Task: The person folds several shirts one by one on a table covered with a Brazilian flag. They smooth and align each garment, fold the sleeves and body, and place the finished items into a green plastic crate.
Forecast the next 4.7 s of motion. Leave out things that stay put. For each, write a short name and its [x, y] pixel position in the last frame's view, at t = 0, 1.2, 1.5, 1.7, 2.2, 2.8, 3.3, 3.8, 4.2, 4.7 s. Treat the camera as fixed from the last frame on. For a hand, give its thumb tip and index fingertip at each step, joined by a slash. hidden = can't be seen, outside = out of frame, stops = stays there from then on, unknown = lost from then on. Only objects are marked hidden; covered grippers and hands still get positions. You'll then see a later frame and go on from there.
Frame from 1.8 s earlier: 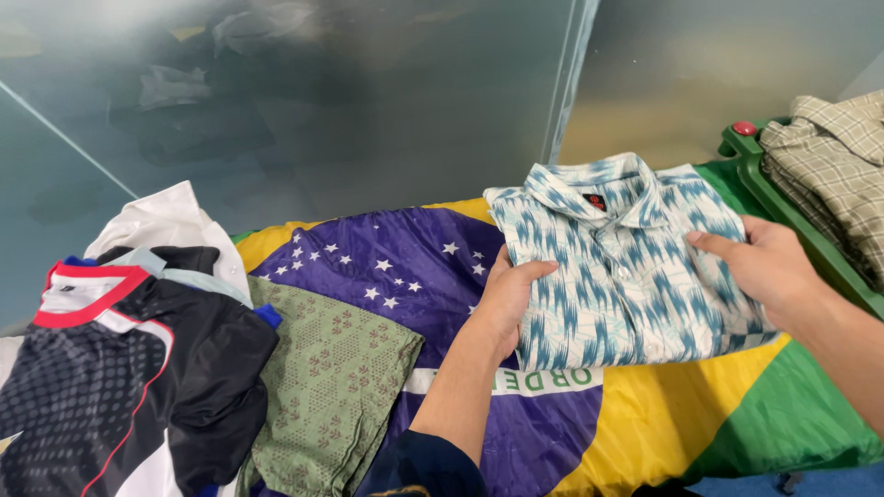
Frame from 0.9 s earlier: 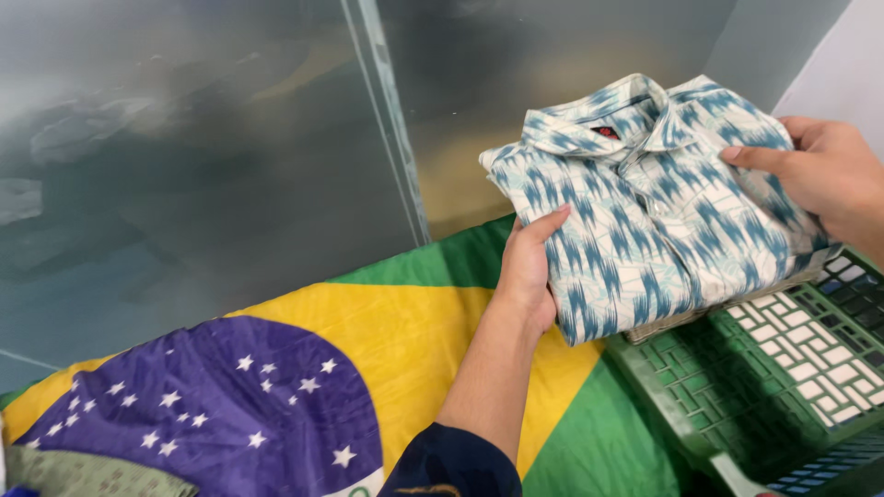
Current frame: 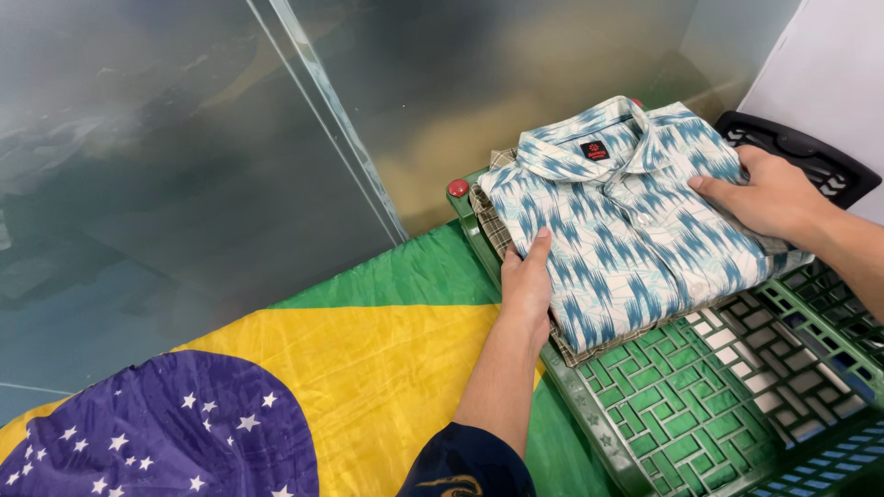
blue and white patterned collared shirt: [638, 228] [644, 204] stops
black jersey with red and white trim: outside outside outside outside outside outside outside outside outside [217, 482]
left hand: [543, 231]/[542, 227] [418, 318]/[419, 300] [302, 365]/[307, 345] [231, 400]/[241, 377] outside outside outside outside/[24, 408] outside/[101, 466] outside
right hand: [695, 183]/[730, 174] [501, 279]/[495, 258] [415, 329]/[414, 312] [339, 374]/[343, 357] outside outside outside [81, 409]/[58, 425] [57, 458]/[32, 463] outside

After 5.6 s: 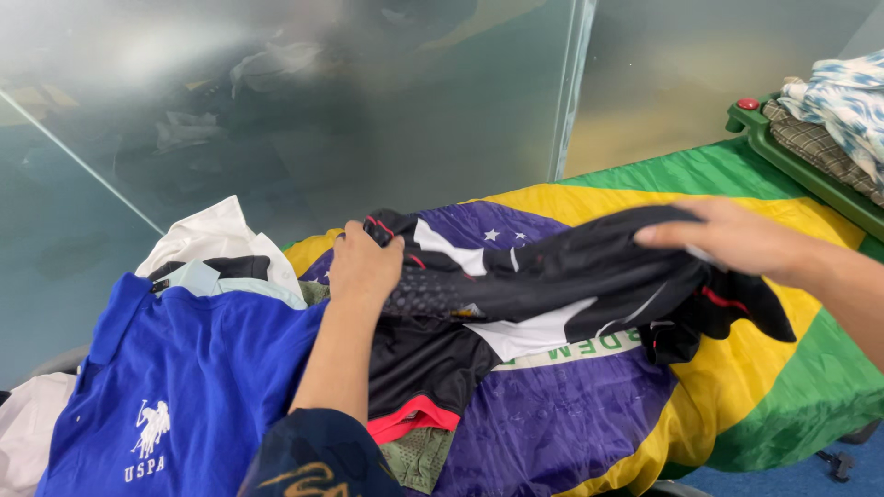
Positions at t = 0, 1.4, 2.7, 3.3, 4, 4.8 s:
black jersey with red and white trim: [539, 293] [593, 148] [580, 277] [580, 291] [555, 296] [548, 315]
left hand: [409, 237]/[361, 226] [470, 201]/[477, 162] [512, 365]/[469, 371] [446, 269]/[419, 284] [428, 300]/[401, 295] [422, 245]/[375, 237]
right hand: [647, 236]/[645, 236] [698, 176]/[665, 131] [667, 271]/[632, 251] [599, 313]/[619, 302] [608, 297]/[636, 291] [533, 226]/[555, 205]

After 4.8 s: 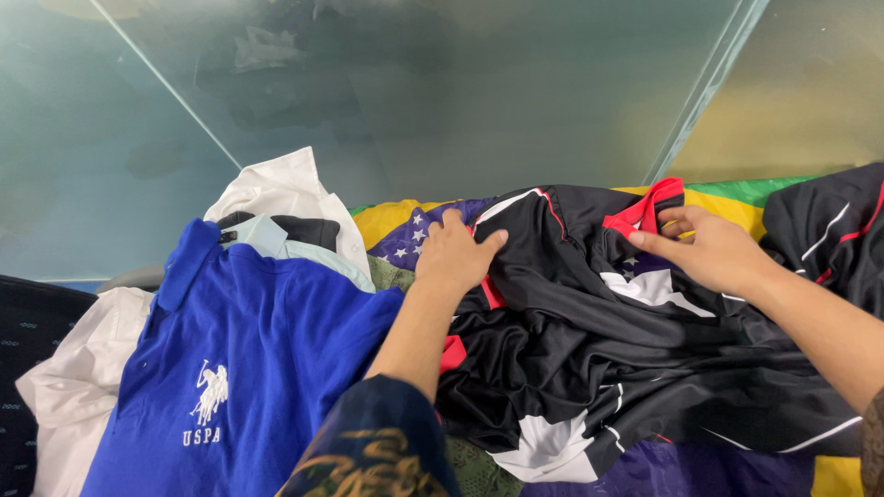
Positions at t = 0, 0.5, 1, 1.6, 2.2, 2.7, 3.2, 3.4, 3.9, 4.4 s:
black jersey with red and white trim: [635, 345] [625, 315] [632, 331] [630, 317] [628, 311] [655, 305] [660, 298] [669, 304] [679, 315] [688, 311]
left hand: [504, 237]/[451, 217] [465, 172]/[450, 182] [489, 267]/[451, 275] [403, 288]/[368, 252] [668, 231]/[664, 210] [736, 220]/[734, 208] [824, 344]/[799, 256] [872, 406]/[829, 296] outside [794, 344]/[771, 323]
right hand: [638, 238]/[668, 216] [658, 170]/[661, 158] [608, 265]/[614, 227] [669, 233]/[691, 193] [856, 287]/outside outside outside [879, 301]/outside outside outside

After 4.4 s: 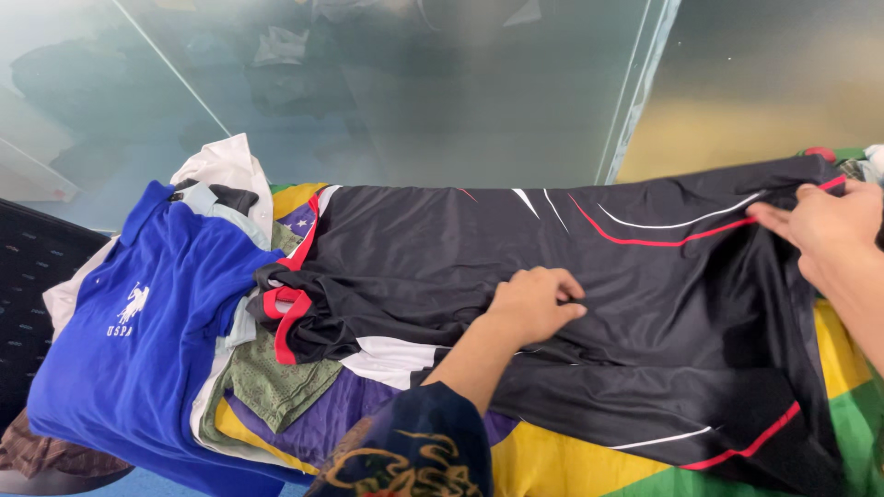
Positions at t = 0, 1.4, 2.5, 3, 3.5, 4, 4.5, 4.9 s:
black jersey with red and white trim: [566, 297] [439, 283] [448, 280] [462, 285] [491, 281] [512, 301] [516, 302] [531, 306]
left hand: [583, 313]/[577, 296] [283, 381]/[266, 381] [333, 227]/[306, 215] [320, 197]/[290, 175] [531, 374]/[535, 338] [602, 467]/[605, 450] [536, 405]/[553, 373] [309, 380]/[315, 367]
right hand: [800, 188]/[804, 188] [420, 382]/[422, 384] [350, 359]/[360, 352] [531, 302]/[524, 288] [714, 396]/[712, 371] outside [764, 340]/[763, 353] [759, 330]/[756, 337]

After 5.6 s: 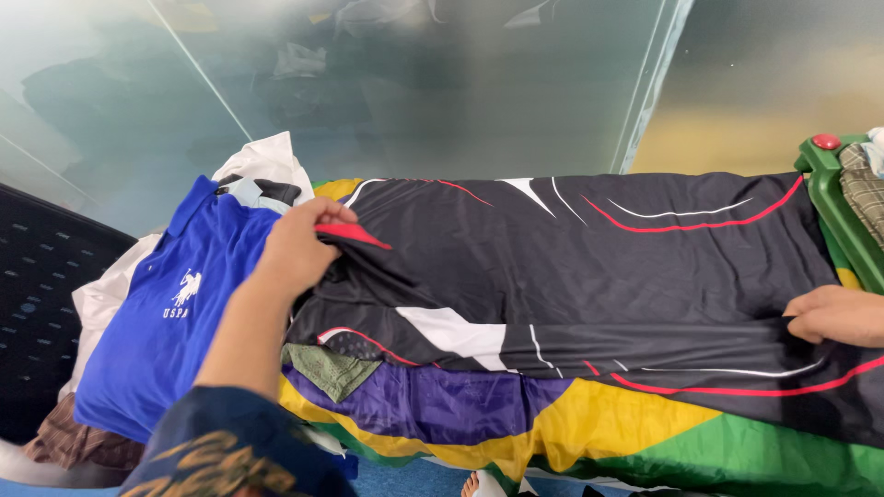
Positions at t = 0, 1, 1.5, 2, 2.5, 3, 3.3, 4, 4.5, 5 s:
black jersey with red and white trim: [566, 283] [563, 277] [560, 266] [542, 266] [550, 279] [538, 261] [546, 266] [546, 266] [545, 271] [556, 268]
left hand: [336, 250]/[345, 221] [373, 258]/[329, 250] [380, 247]/[371, 241] [367, 225]/[395, 230] [389, 230]/[385, 197] [434, 279]/[419, 231] [433, 281]/[416, 233] [434, 274]/[407, 232] [563, 321]/[539, 300] [554, 347]/[548, 324]
right hand: [790, 330]/[799, 333] [666, 291]/[668, 268] [466, 279]/[471, 269] [420, 261]/[436, 258] [466, 237]/[475, 208] [448, 299]/[448, 263] [474, 303]/[485, 257] [577, 283]/[596, 244] [663, 276]/[678, 267] [662, 318]/[702, 324]

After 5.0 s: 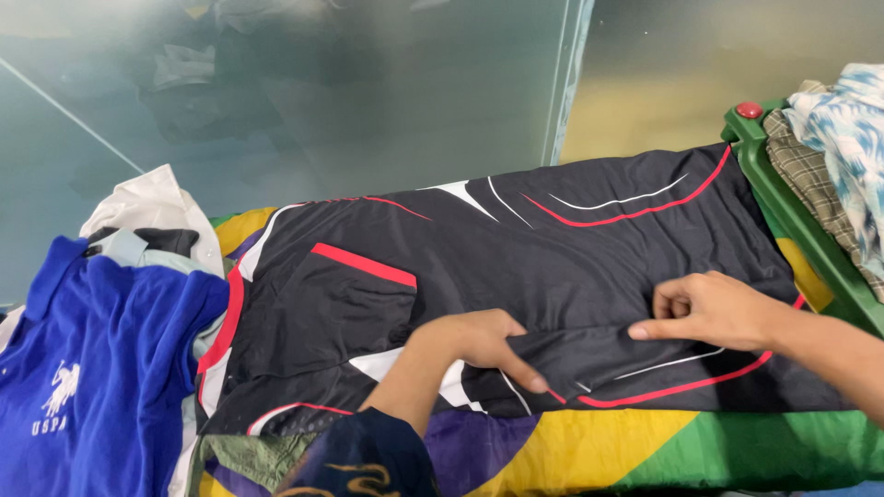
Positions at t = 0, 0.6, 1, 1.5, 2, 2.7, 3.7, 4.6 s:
black jersey with red and white trim: [518, 283] [521, 296] [524, 292] [520, 297] [520, 297] [525, 299] [534, 302] [537, 309]
left hand: [534, 387]/[521, 353] [544, 395]/[521, 365] [459, 354]/[439, 329] [588, 369]/[565, 304] [363, 345]/[317, 313] [259, 384]/[238, 393] [313, 227]/[287, 222] [331, 166]/[332, 164]
right hand: [637, 330]/[675, 329] [695, 315]/[716, 321] [740, 280]/[779, 286] [595, 339]/[597, 285] [616, 337]/[631, 274] [623, 311]/[643, 266] [578, 206]/[582, 170] [550, 187]/[551, 179]

